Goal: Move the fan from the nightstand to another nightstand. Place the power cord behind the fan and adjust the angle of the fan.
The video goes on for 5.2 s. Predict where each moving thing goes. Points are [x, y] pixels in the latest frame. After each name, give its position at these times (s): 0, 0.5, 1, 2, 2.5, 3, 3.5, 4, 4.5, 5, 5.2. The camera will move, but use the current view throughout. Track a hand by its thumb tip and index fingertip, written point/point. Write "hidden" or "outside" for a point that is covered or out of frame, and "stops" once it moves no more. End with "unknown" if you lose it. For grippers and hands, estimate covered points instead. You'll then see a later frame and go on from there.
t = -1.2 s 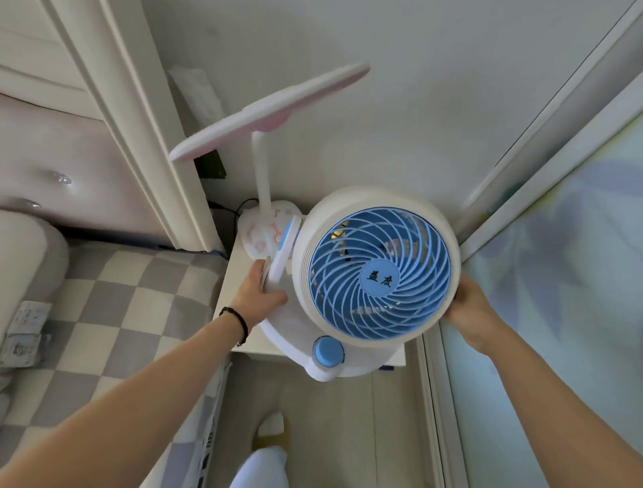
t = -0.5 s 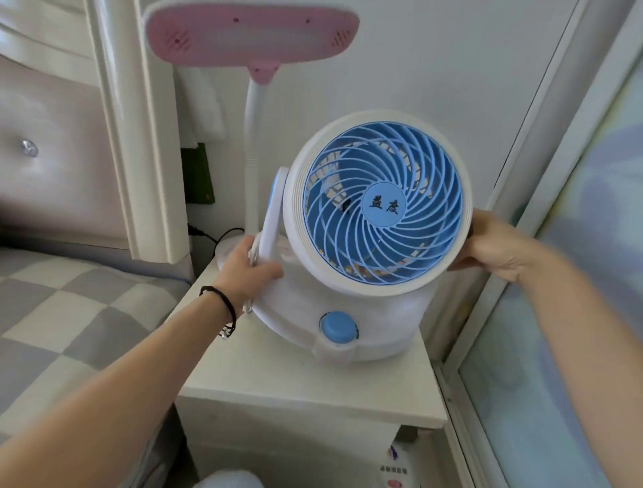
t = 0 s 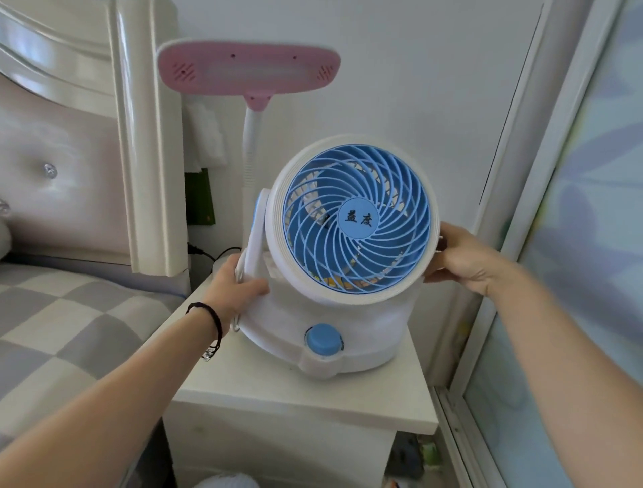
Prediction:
white and blue desk fan: [342, 247] [340, 255] [333, 264] [329, 270] [329, 270] [327, 266] [310, 257] [309, 251] stops
coiled white power cord: [239, 277] [237, 285] [215, 286] [227, 135] [294, 78] [456, 129] [448, 217] [458, 215] [426, 253] [425, 393] [425, 393]
left hand: [270, 284]/[263, 261] [277, 296]/[261, 264] [231, 290]/[250, 272] [230, 106]/[237, 106] [311, 77]/[318, 67] [394, 180]/[399, 156] [351, 189]/[380, 181] [414, 325]/[426, 304] [423, 321]/[431, 300] [430, 319]/[436, 307] [413, 329]/[428, 313]
right hand: [415, 272]/[401, 233] [380, 315]/[385, 294] [376, 314]/[383, 292] [334, 135]/[326, 101] [327, 94]/[330, 80] [495, 120]/[481, 116] [480, 211]/[465, 213] [482, 211]/[474, 212] [436, 260]/[437, 254] [423, 276]/[431, 255] [417, 274]/[426, 253]

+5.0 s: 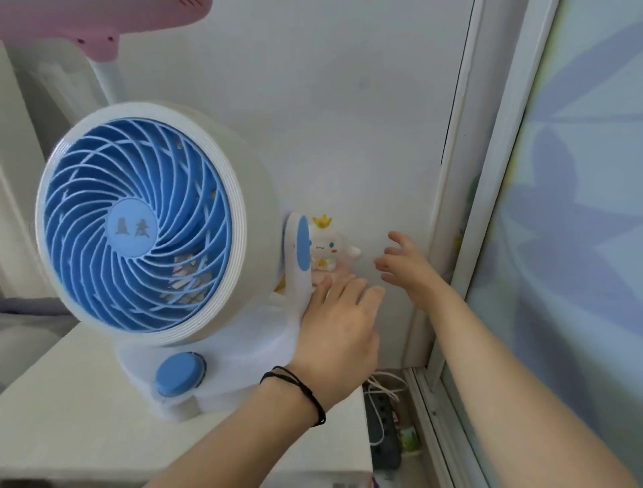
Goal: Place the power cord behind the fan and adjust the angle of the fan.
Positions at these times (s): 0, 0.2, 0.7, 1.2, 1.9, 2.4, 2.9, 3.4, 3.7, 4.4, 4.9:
white and blue desk fan: [176, 257] [176, 257] [188, 261] [195, 262] [191, 273] [162, 277] [161, 283] [165, 285] [160, 291] [142, 309] [145, 306]
left hand: [365, 325]/[379, 305] [338, 347]/[361, 320] [189, 363]/[166, 336] [190, 357]/[171, 309] [179, 366]/[184, 312] [105, 308]/[160, 287] [108, 318]/[169, 289] [141, 313]/[158, 286] [145, 314]/[159, 282] [140, 369]/[133, 285] [138, 367]/[129, 286]
right hand: [374, 260]/[386, 232] [353, 266]/[368, 235] [271, 325]/[295, 293] [260, 341]/[291, 313] [261, 358]/[302, 332] [147, 230]/[281, 146] [153, 255]/[267, 157] [121, 280]/[254, 165] [118, 292]/[241, 169] [161, 396]/[270, 290] [228, 395]/[287, 314]

